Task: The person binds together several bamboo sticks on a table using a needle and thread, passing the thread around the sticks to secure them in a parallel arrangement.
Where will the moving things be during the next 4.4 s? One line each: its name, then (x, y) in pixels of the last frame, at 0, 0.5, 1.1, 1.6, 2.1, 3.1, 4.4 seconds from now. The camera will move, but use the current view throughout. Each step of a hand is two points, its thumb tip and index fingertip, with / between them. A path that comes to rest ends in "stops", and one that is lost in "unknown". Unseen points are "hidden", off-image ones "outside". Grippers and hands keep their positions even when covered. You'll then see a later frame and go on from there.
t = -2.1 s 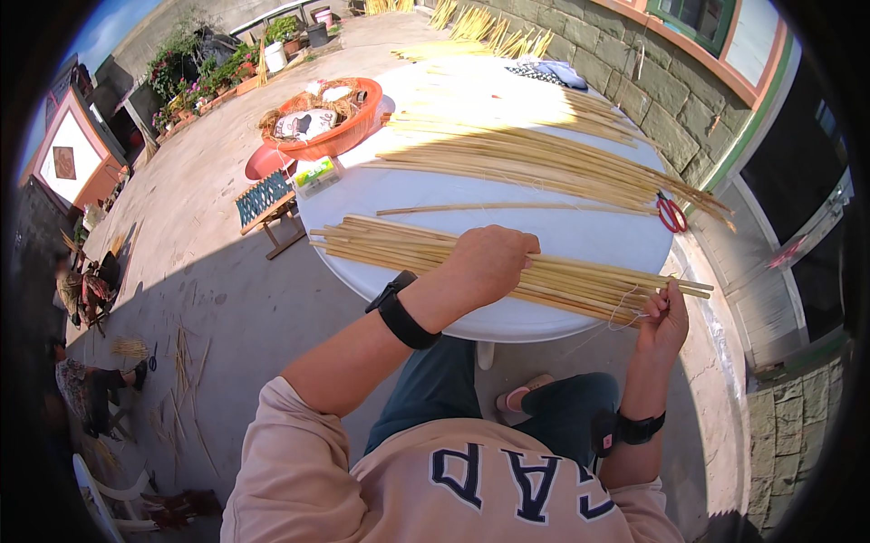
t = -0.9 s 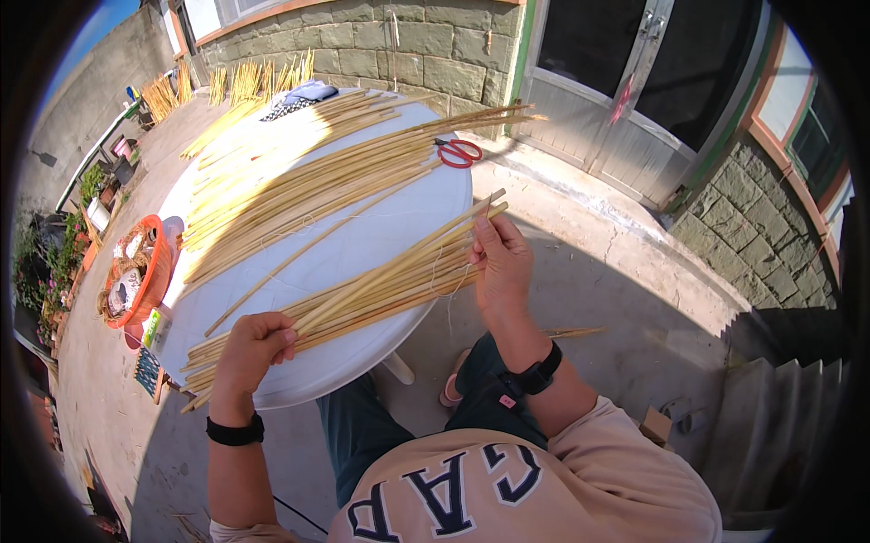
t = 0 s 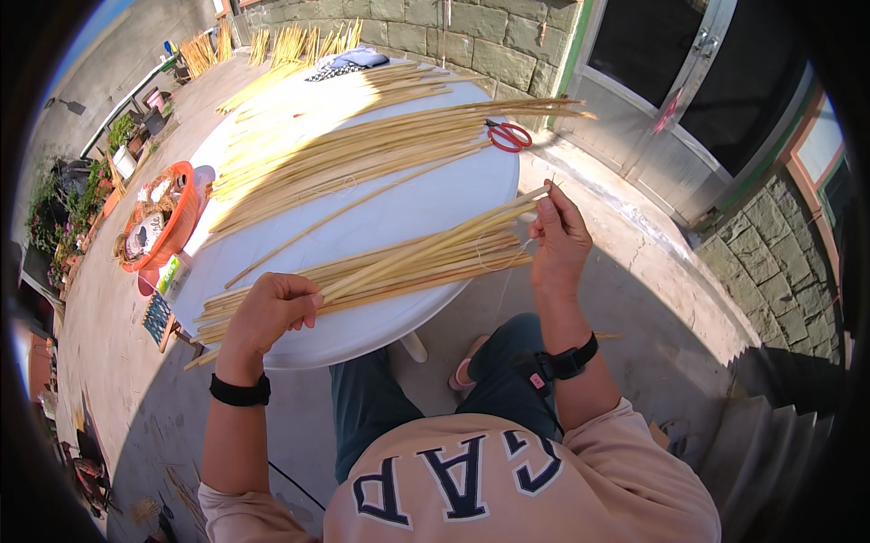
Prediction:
pair of bamboo sticks: (374, 271) (356, 281) (317, 227) (317, 222) (325, 243) (353, 243) (345, 247)
needle with white thread: (551, 185) (557, 187) (577, 184) (579, 68) (680, 79) (647, 108) (636, 104)
left hand: (317, 301)/(322, 304) (325, 299)/(327, 306) (283, 262)/(291, 272) (281, 257)/(289, 266) (288, 262)/(293, 271) (317, 252)/(317, 260) (333, 253)/(330, 258)
right hand: (545, 198)/(548, 183) (550, 199)/(553, 186) (568, 188)/(568, 182) (574, 81)/(570, 81) (674, 71)/(675, 75) (644, 107)/(644, 112) (633, 105)/(633, 107)

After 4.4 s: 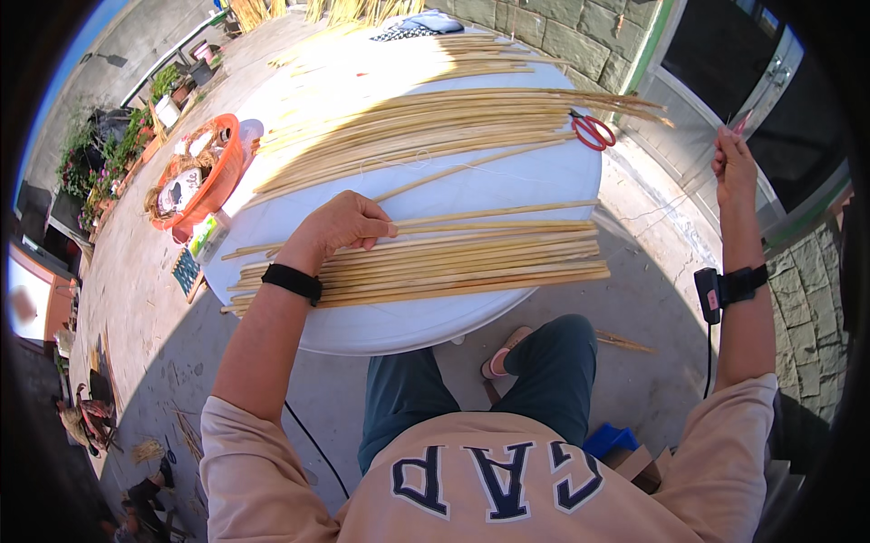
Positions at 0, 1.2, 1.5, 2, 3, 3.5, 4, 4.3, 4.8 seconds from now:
pair of bamboo sticks: (408, 227) (359, 167) (343, 168) (367, 173) (469, 251) (466, 251) (469, 262) (470, 265) (460, 272)
needle with white thread: (723, 128) hidden hidden hidden (454, 301) stops
left hand: (394, 231)/(389, 236) (333, 188)/(329, 203) (328, 185)/(328, 198) (353, 187)/(352, 202) (430, 271)/(424, 280) (430, 272)/(423, 282) (432, 283)/(426, 293) stops

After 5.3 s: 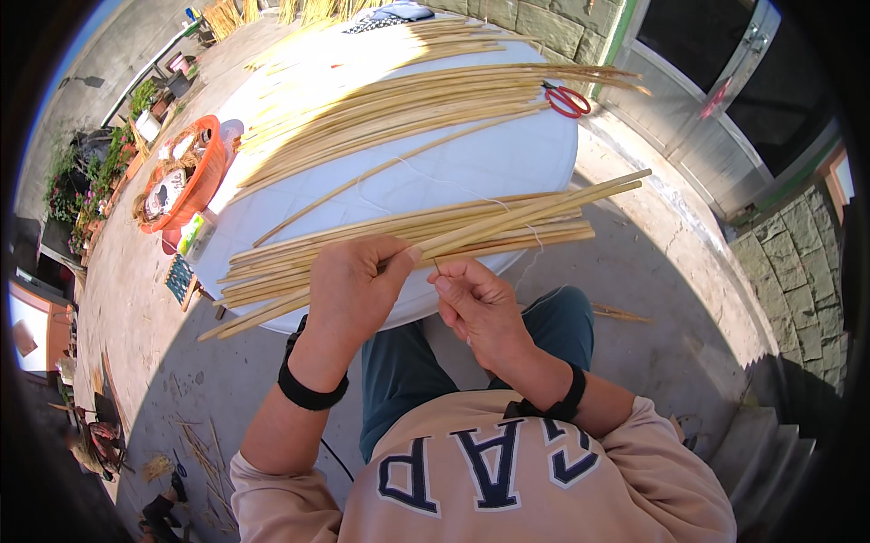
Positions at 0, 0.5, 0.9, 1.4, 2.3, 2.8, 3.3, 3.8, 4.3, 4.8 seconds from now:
pair of bamboo sticks: (435, 247) (433, 257) (432, 262) (412, 209) (401, 207) (399, 212) (392, 211) (392, 212) (396, 211) (405, 212)
needle with white thread: (436, 270) (440, 273) (440, 273) (420, 260) (409, 255) (408, 259) (411, 265) (411, 267) (410, 262) (408, 258)
left hand: (410, 253)/(401, 259) (418, 263)/(408, 273) (418, 268)/(413, 277) (383, 221)/(376, 230) (368, 212)/(359, 219) (366, 215)/(359, 222) (369, 214)/(363, 217) (369, 214)/(362, 217) (371, 213)/(365, 215) (363, 216)/(356, 219)
right hand: (437, 278)/(428, 280) (444, 281)/(434, 282) (445, 279)/(436, 282) (432, 262)/(423, 247) (417, 289)/(408, 274) (420, 290)/(409, 274) (429, 289)/(419, 273) (429, 288)/(419, 274) (424, 287)/(415, 272) (414, 289)/(406, 273)

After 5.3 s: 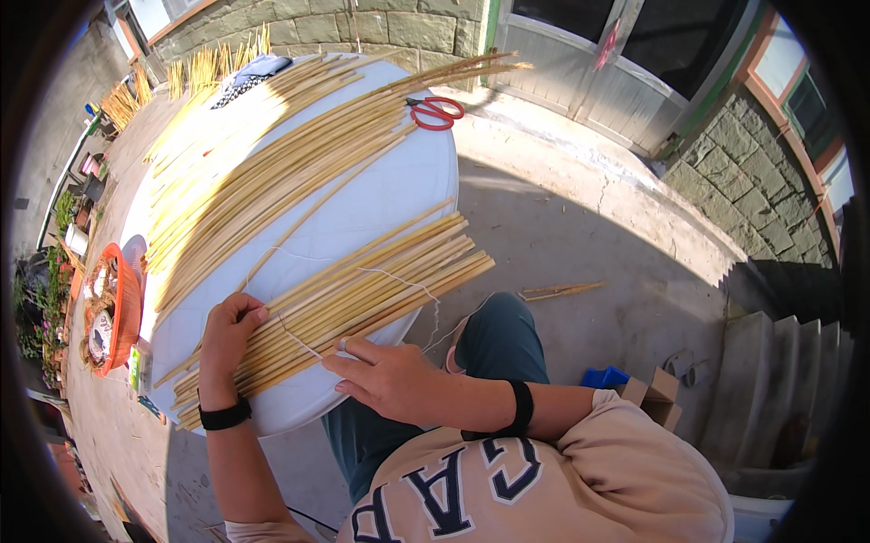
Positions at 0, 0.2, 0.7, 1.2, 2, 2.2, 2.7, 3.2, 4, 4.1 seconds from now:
pair of bamboo sticks: (302, 289) (304, 290) (307, 289) (306, 289) (296, 293) (281, 294) (255, 293) (327, 319) (370, 335) (359, 332)
needle with white thread: (315, 353) (303, 343) (303, 343) (303, 343) (303, 343) (303, 343) (303, 343) (340, 331) (369, 339) (367, 341)
left hand: (264, 312)/(261, 315) (263, 313)/(260, 316) (261, 316)/(258, 317) (262, 315)/(258, 317) (270, 311)/(265, 311) (265, 305)/(258, 304) (246, 307)/(237, 309) (308, 344)/(301, 329) (355, 356)/(347, 341) (345, 350)/(338, 336)
right hand: (346, 375)/(332, 351) (440, 260)/(461, 224) (462, 221)/(455, 220) (461, 220)/(455, 220) (483, 213)/(498, 190) (465, 213)/(469, 185) (308, 324)/(304, 300) (343, 328)/(338, 331) (379, 339)/(374, 343) (374, 341)/(374, 342)

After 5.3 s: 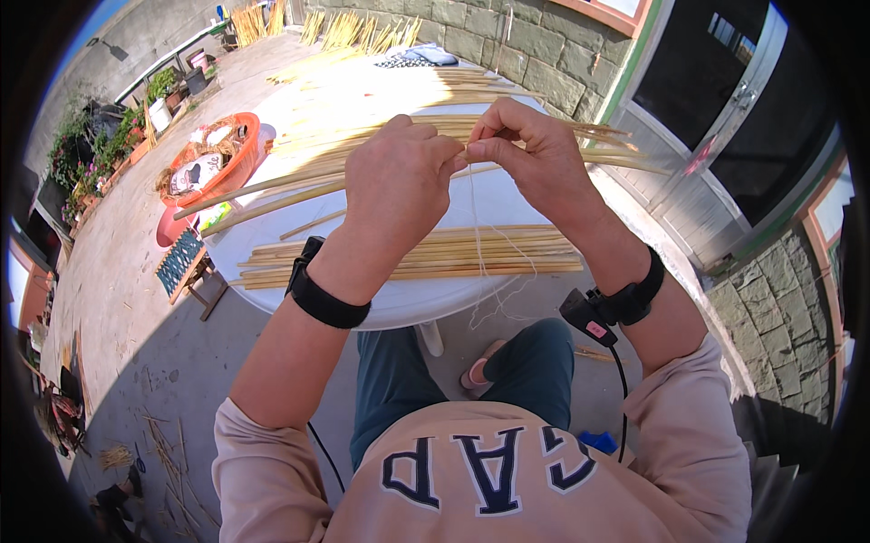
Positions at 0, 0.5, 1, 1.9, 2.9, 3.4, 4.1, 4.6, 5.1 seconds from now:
pair of bamboo sticks: (428, 160) (429, 165) (426, 151) (419, 163) (407, 215) (407, 214) (413, 218) stops
needle with white thread: (469, 152) (568, 49) (554, 40) (537, 29) (469, 44) (443, 52) (456, 210) (480, 134) (632, 148)
left hand: (455, 156)/(452, 148) (442, 173)/(439, 166) (437, 143)/(433, 137) (432, 163)/(428, 159) (412, 210)/(417, 207) (415, 238)/(408, 194) (419, 275)/(432, 232) (442, 268)/(427, 211) (440, 273)/(425, 216)
right hand: (472, 145)/(481, 143) outside unknown

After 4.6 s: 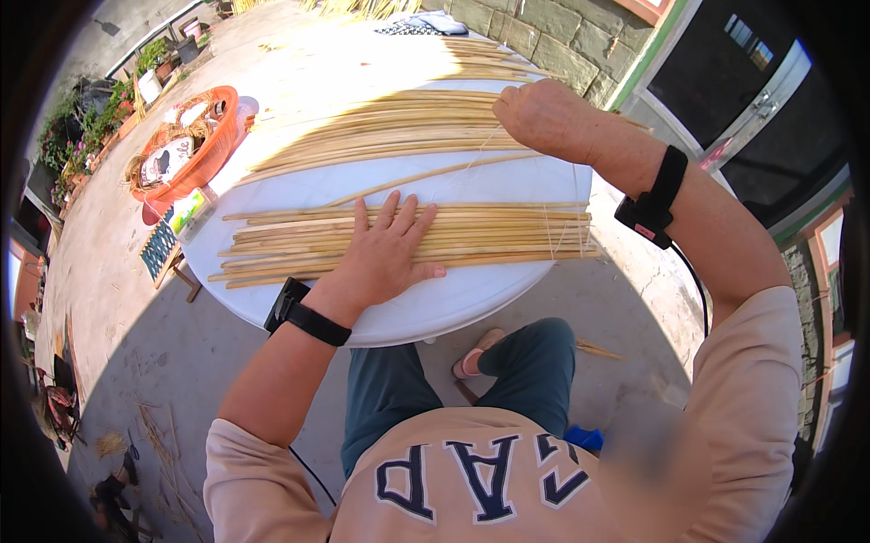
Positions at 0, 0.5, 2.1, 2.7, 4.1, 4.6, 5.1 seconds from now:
pair of bamboo sticks: (408, 210) (414, 213) (434, 212) (393, 240) (381, 240) (386, 236) (417, 229)
needle with white thread: (496, 119) (660, 150) (714, 103) (460, 216) (412, 199) (410, 197) (454, 146)
mat of stitched bamboo sticks: (408, 239) (419, 245) (428, 247) (399, 276) (387, 274) (391, 271) (420, 264)
left hand: (442, 272)/(428, 204) (440, 277)/(425, 210) (430, 286)/(415, 217) (447, 321)/(415, 223) (446, 292)/(412, 226) (437, 282)/(412, 223) (422, 280)/(405, 224)
right hand: (521, 120)/(517, 115) (676, 158)/(676, 159) (730, 95)/(721, 98) (460, 221)/(449, 203) (413, 204)/(421, 192) (415, 202)/(421, 188) (526, 30)/(529, 28)

